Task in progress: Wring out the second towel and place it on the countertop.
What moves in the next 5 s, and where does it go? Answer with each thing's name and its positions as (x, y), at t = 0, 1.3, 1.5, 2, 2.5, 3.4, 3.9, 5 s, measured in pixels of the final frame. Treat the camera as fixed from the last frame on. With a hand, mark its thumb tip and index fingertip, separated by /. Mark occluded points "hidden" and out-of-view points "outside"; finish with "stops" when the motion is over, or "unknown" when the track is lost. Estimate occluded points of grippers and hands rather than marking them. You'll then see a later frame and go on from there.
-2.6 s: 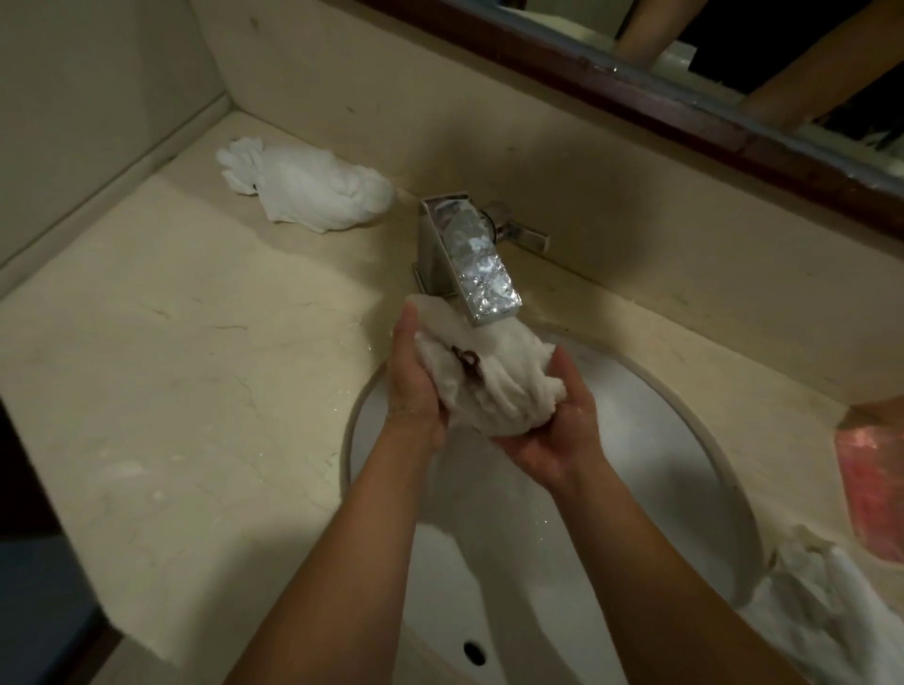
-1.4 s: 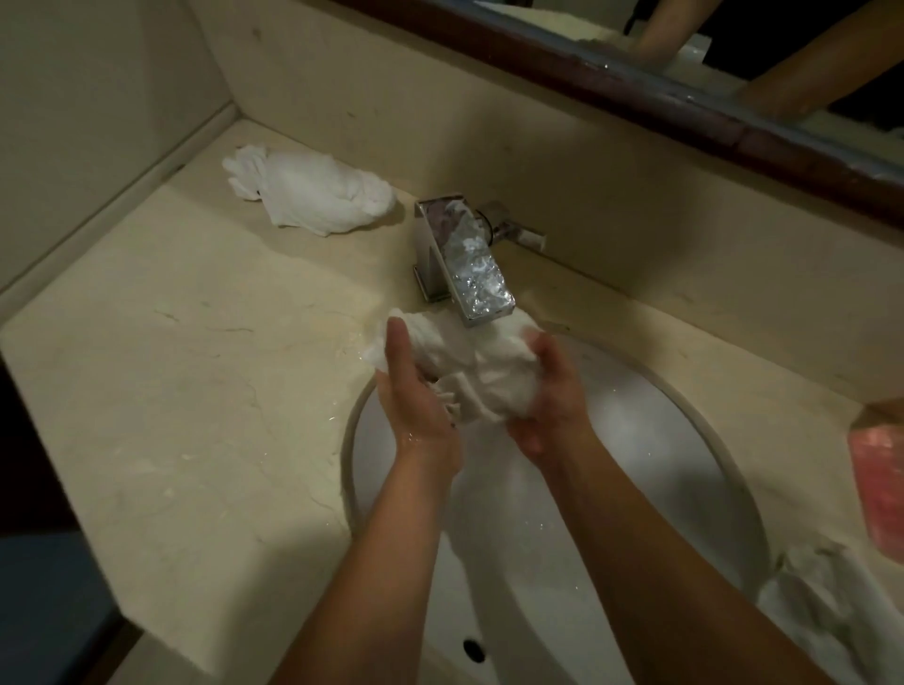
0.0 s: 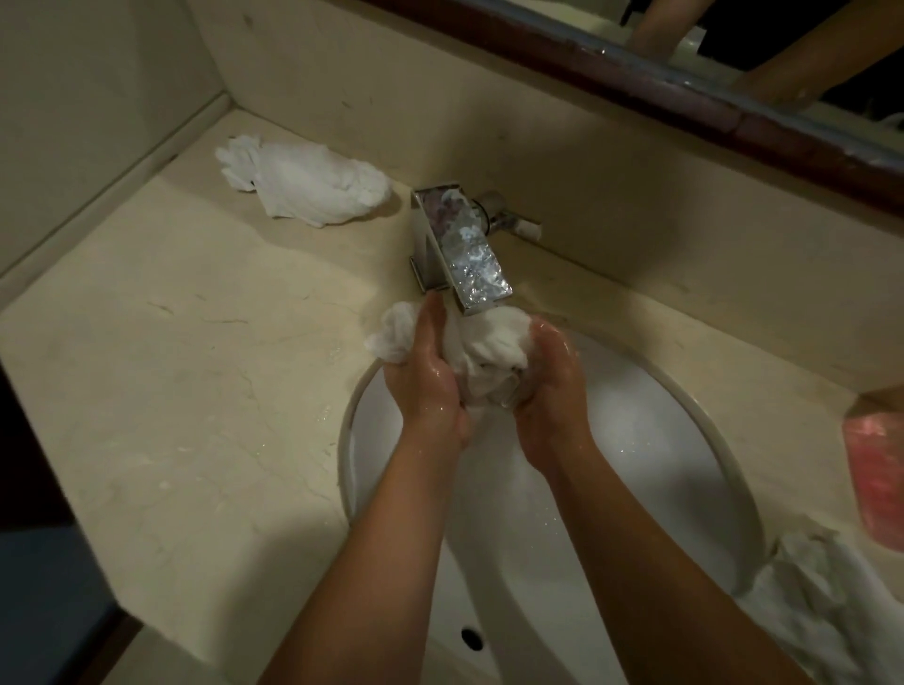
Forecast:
white towel with dark embroidered logo: (477, 350) (489, 351) (490, 359) (477, 356) (473, 354) (479, 350) (467, 349) (460, 356)
left hand: (445, 295)/(445, 313) (410, 293)/(439, 314) (422, 278)/(459, 316) (438, 305)/(444, 316) (418, 300)/(428, 313) (430, 285)/(434, 306) (415, 280)/(435, 294) (401, 291)/(432, 312)
right hand: (521, 321)/(508, 323) (533, 292)/(504, 302) (529, 312)/(513, 321) (543, 306)/(482, 318) (516, 296)/(488, 307) (518, 308)/(488, 314) (518, 291)/(467, 319) (503, 292)/(458, 313)

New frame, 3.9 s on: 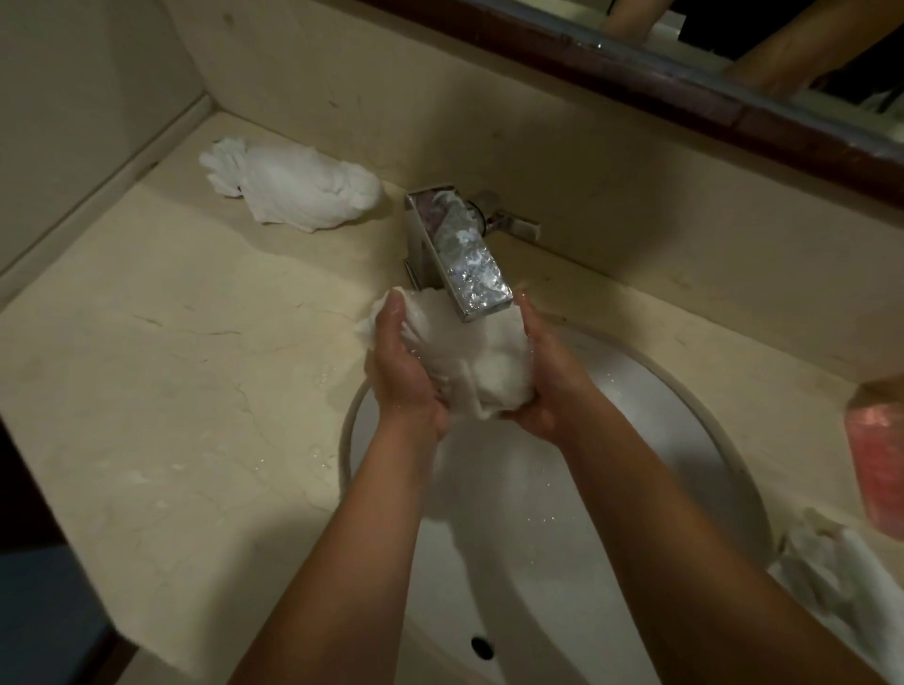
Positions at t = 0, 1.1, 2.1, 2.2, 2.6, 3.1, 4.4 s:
white towel with dark embroidered logo: (466, 353) (460, 361) (441, 354) (452, 355) (481, 371) (473, 364) (499, 418)
left hand: (411, 285)/(432, 298) (398, 298)/(429, 316) (368, 303)/(413, 305) (381, 291)/(420, 303) (435, 319)/(446, 333) (414, 309)/(429, 318) (446, 303)/(446, 362)
right hand: (516, 293)/(465, 322) (502, 294)/(456, 316) (468, 308)/(443, 322) (495, 304)/(467, 313) (536, 323)/(507, 331) (504, 336)/(498, 339) (555, 341)/(525, 353)

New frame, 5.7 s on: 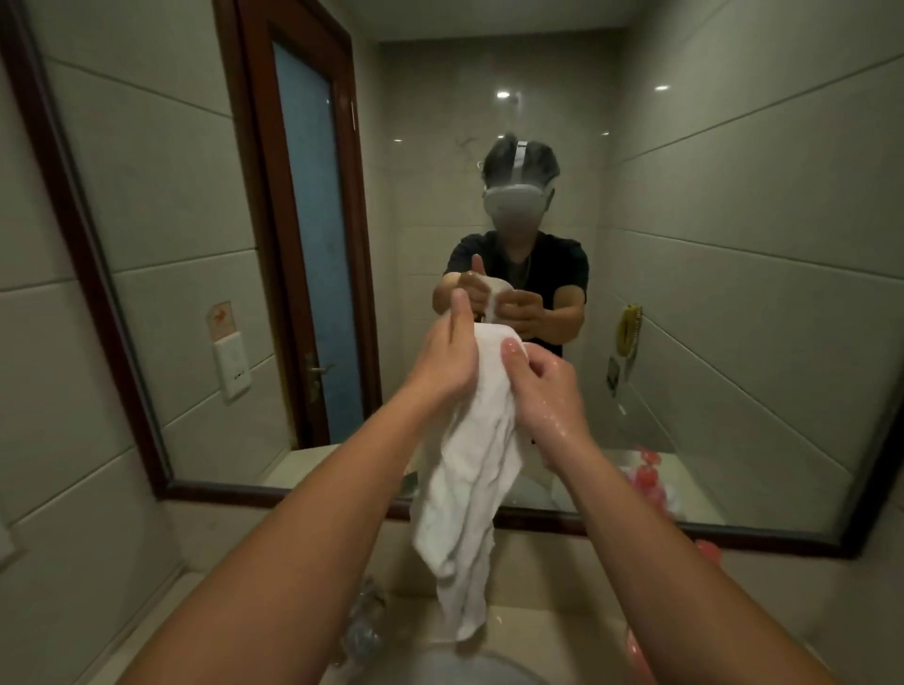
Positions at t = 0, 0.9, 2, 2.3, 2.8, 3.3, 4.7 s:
white towel with dark embroidered logo: (470, 466) (479, 488) (465, 431) (478, 436) (489, 431) (463, 435) (481, 511)
left hand: (458, 285)/(490, 325) (463, 324)/(495, 354) (443, 213)/(460, 262) (451, 329)/(471, 360) (419, 247)/(447, 289) (427, 234)/(469, 267) (448, 406)/(494, 420)
right hand: (507, 334)/(493, 365) (497, 238)/(479, 262) (487, 247)/(473, 273) (470, 217)/(462, 251) (528, 258)/(514, 273) (499, 267)/(476, 276) (491, 358)/(473, 367)

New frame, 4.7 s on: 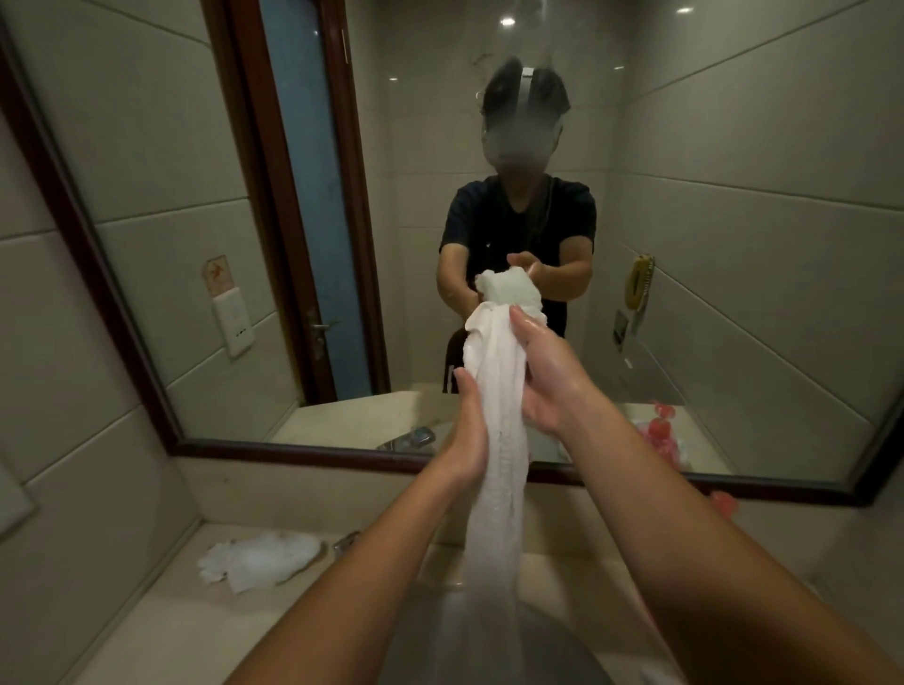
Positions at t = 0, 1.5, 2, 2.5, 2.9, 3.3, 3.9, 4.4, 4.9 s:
white towel with dark embroidered logo: (499, 466) (517, 463) (520, 457) (506, 469) (500, 459) (402, 482) (446, 494) (474, 537) (487, 582)
left hand: (465, 360)/(510, 374) (481, 321)/(508, 331) (472, 294)/(510, 321) (537, 337)/(522, 348) (488, 351)/(461, 370) (364, 392)/(350, 401) (442, 419)/(429, 389) (497, 492)/(471, 482) (460, 508)/(485, 528)
right hand: (508, 310)/(488, 319) (516, 333)/(499, 362) (535, 318)/(546, 346) (547, 323)/(539, 351) (536, 507)/(512, 559) (495, 460)/(458, 476) (454, 432)/(475, 410) (535, 444)/(502, 449) (524, 564)/(435, 613)

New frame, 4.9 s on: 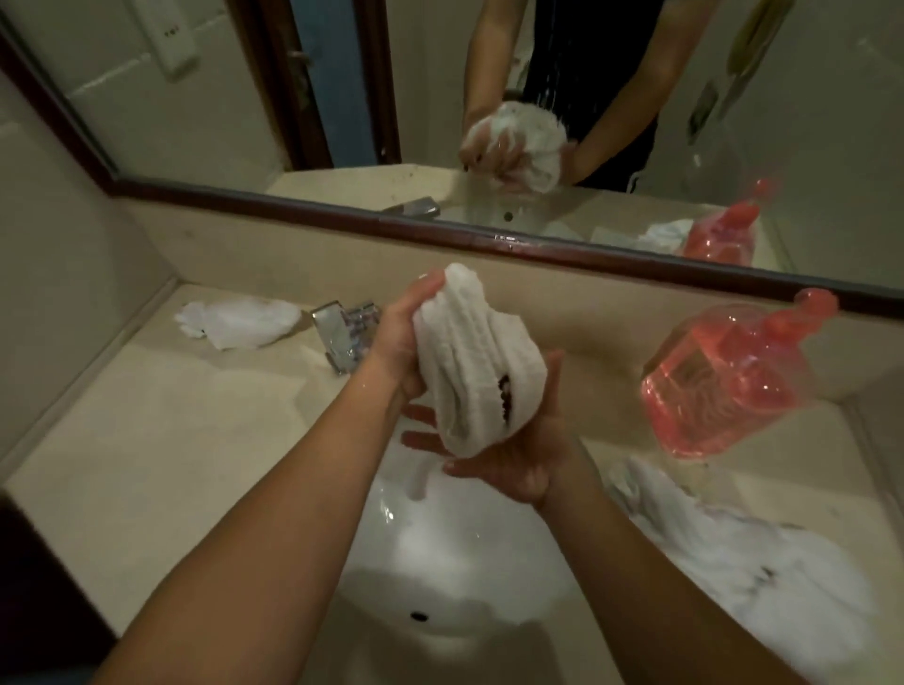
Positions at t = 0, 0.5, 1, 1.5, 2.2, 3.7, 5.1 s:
white towel with dark embroidered logo: (476, 364) (466, 401) (457, 397) (461, 380) (438, 390) (450, 401) (465, 393)
left hand: (452, 278)/(481, 305) (452, 355)/(463, 353) (441, 350)/(431, 357) (444, 323)/(450, 340) (441, 341)/(444, 349) (446, 326)/(462, 353) (463, 319)/(432, 339)
right hand: (526, 348)/(412, 390) (440, 448)/(448, 420) (427, 435)/(446, 401) (443, 439)/(470, 356) (415, 452)/(431, 382) unknown

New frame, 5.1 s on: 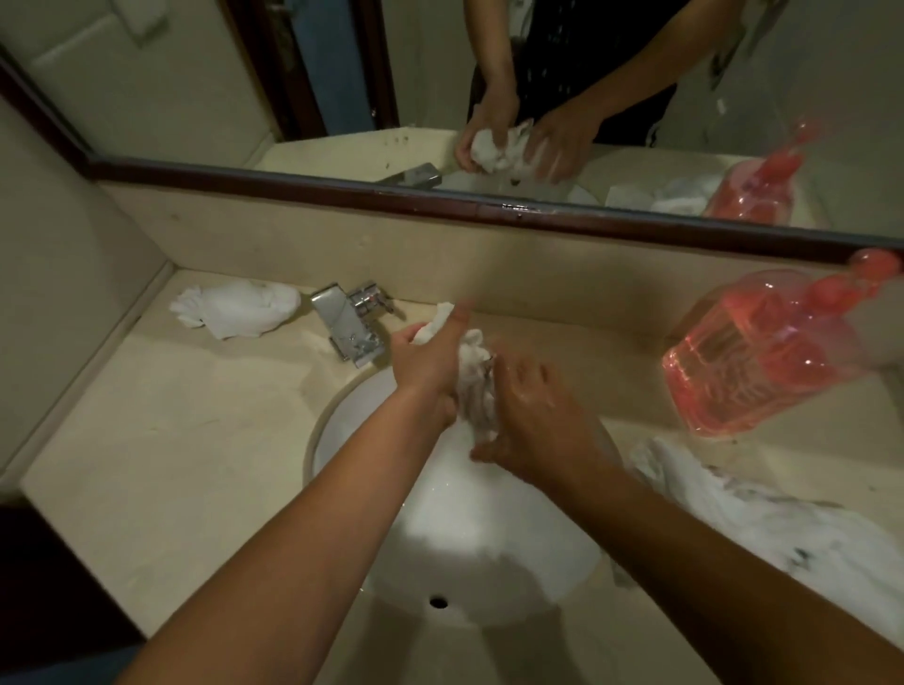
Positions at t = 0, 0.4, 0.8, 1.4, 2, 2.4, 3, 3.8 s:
white towel with dark embroidered logo: (475, 376) (489, 406) (486, 380) (477, 396) (479, 375) (484, 362) (449, 362) (460, 388)
left hand: (470, 296)/(438, 319) (448, 319)/(491, 295) (462, 309)/(461, 298) (476, 339)/(469, 351) (475, 320)/(458, 325) (451, 283)/(457, 331) (418, 263)/(472, 244) (478, 326)/(485, 321)
right hand: (466, 453)/(491, 349) (517, 452)/(453, 438) (519, 402)/(456, 417) (445, 435)/(460, 418) (454, 436)/(497, 348) (503, 426)/(523, 334) (470, 388)/(397, 390) (415, 438)/(430, 419)

